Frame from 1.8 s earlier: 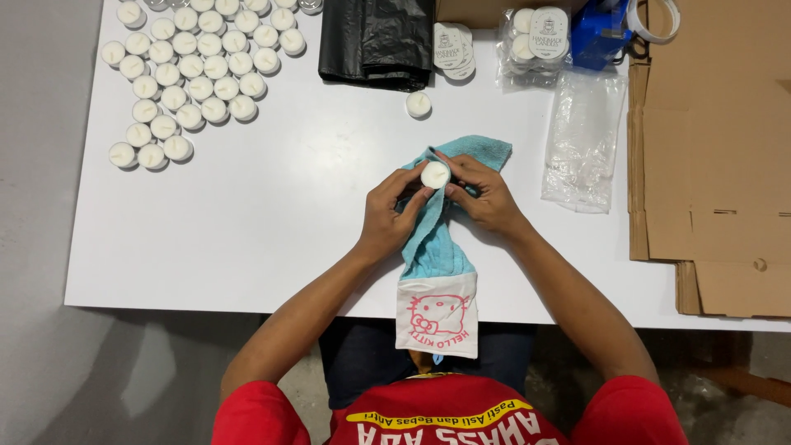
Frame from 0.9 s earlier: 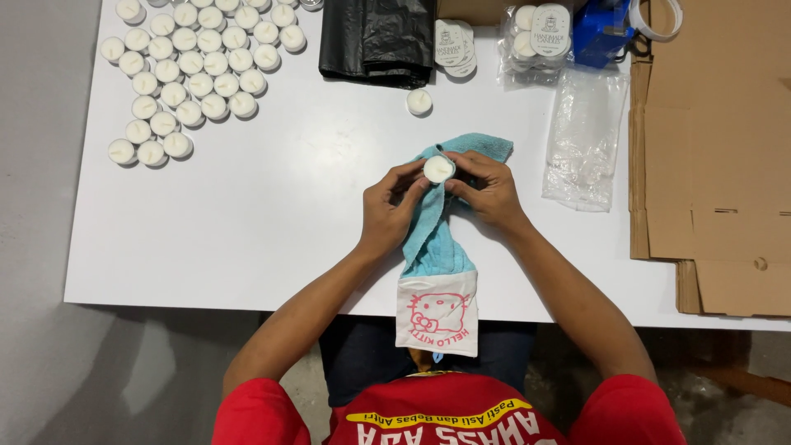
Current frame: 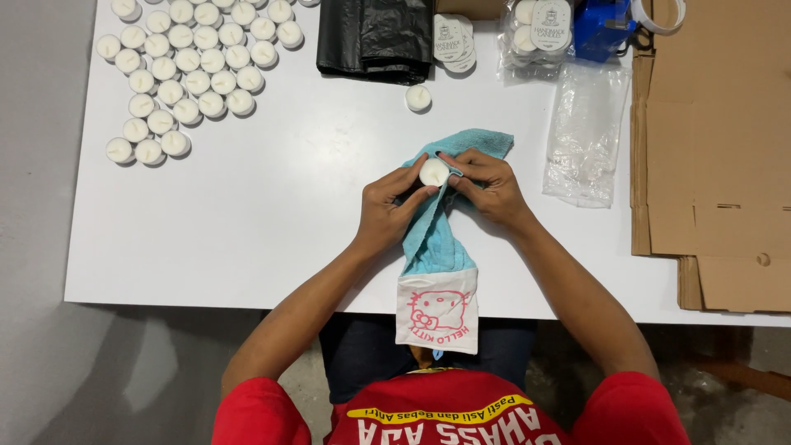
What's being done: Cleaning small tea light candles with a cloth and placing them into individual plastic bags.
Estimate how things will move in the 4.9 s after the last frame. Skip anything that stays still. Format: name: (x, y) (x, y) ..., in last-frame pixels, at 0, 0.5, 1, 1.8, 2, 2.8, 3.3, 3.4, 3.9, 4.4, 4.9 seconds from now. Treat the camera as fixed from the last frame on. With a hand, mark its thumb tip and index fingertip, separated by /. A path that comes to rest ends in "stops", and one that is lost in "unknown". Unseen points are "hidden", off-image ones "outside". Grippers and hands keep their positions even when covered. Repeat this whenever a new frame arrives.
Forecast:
white tea light candle: (434, 172) (435, 173) (438, 169) (435, 171) (435, 171) (428, 173) (429, 170) (424, 162) (392, 114) (393, 98) (393, 98)
left hand: (435, 186)/(428, 150) (432, 187)/(427, 149) (431, 183)/(427, 154) (427, 185)/(429, 151) (430, 188)/(425, 156) (435, 188)/(415, 176) (435, 187)/(417, 167) (430, 178)/(411, 158) (393, 125)/(376, 110) (376, 132)/(349, 113) (187, 167)/(164, 165)

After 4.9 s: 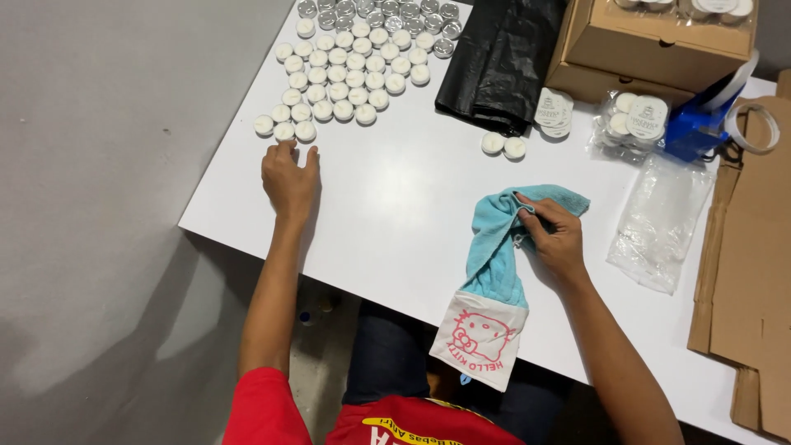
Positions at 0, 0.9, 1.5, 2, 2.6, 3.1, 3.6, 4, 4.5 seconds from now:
white tea light candle: (305, 130) (497, 192) (508, 206) stops
left hand: (311, 152)/(295, 146) (495, 208)/(493, 176) (507, 216)/(505, 191) (509, 220)/(506, 195) stops
right hand: (520, 212)/(517, 194) (520, 215)/(526, 191) (521, 214)/(517, 211) (514, 219)/(514, 199) (515, 216)/(514, 204) (511, 221)/(512, 200) (521, 217)/(518, 211) (515, 223)/(514, 203) (522, 218)/(519, 210)

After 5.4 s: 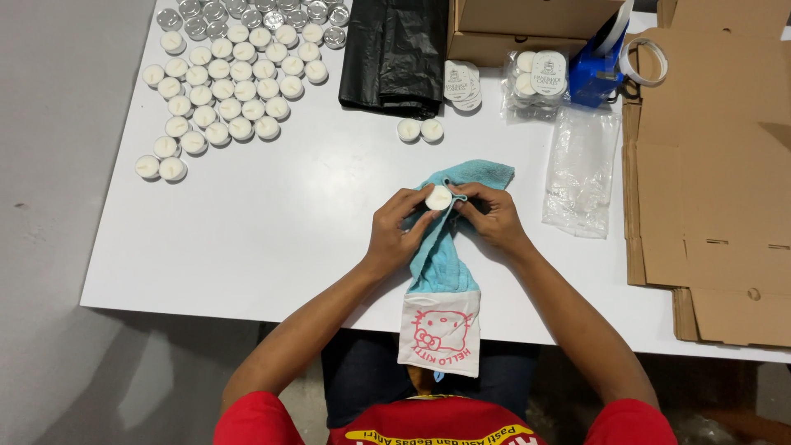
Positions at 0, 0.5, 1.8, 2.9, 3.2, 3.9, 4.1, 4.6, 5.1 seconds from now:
left hand: (438, 210)/(432, 184) (432, 201)/(429, 180) (436, 212)/(435, 182) (435, 207)/(416, 166) (442, 209)/(432, 178) (439, 212)/(432, 183) (440, 210)/(434, 181) stops
right hand: (452, 201)/(448, 195) (452, 202)/(455, 190) (444, 212)/(441, 183) (455, 200)/(448, 181) (448, 211)/(447, 180) (448, 206)/(440, 187) (445, 210)/(441, 181) stops

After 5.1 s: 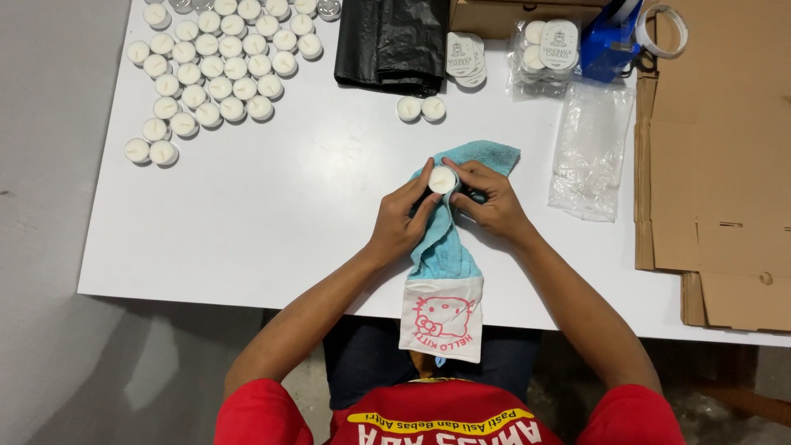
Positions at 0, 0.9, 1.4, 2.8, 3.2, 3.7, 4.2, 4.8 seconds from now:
white tea light candle: (441, 180) (438, 175) (438, 177) (438, 182) (434, 178) (436, 174) (437, 176) (389, 138)
left hand: (436, 195)/(434, 157) (437, 189)/(429, 163) (434, 190)/(433, 162) (439, 194)/(431, 162) (435, 194)/(414, 156) (435, 190)/(425, 162) (437, 187)/(430, 165) (396, 153)/(378, 128)
right hand: (446, 195)/(445, 162) (442, 189)/(439, 156) (445, 191)/(442, 163) (445, 196)/(439, 166) (446, 193)/(442, 163) (445, 190)/(442, 160) (452, 184)/(446, 164) (451, 178)/(446, 160)

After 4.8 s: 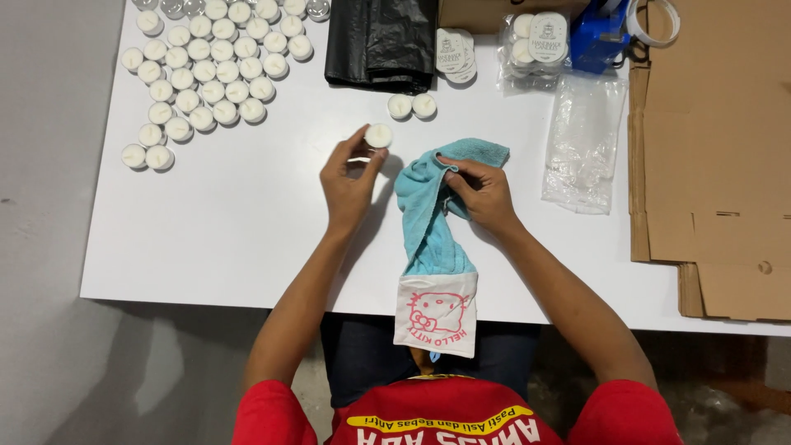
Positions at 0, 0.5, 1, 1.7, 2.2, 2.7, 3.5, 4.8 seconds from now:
white tea light candle: (378, 136) (375, 112) (378, 104) stops
white tea light candle: (158, 157) (158, 157) (158, 157) (156, 157) (306, 152) (437, 150) (435, 160) (432, 163)
left hand: (386, 150)/(367, 126) (376, 130)/(363, 110) (369, 144)/(344, 119) (177, 162)/(150, 170) (320, 166)/(292, 139) (438, 168)/(426, 135) (439, 176)/(427, 146) (430, 178)/(422, 148)
right hand: (441, 173)/(437, 156) (442, 175)/(434, 158) (439, 178)/(431, 162) (440, 176)/(435, 159) (440, 174)/(437, 154) (445, 167)/(449, 137) (452, 166)/(445, 146) (438, 175)/(438, 158)

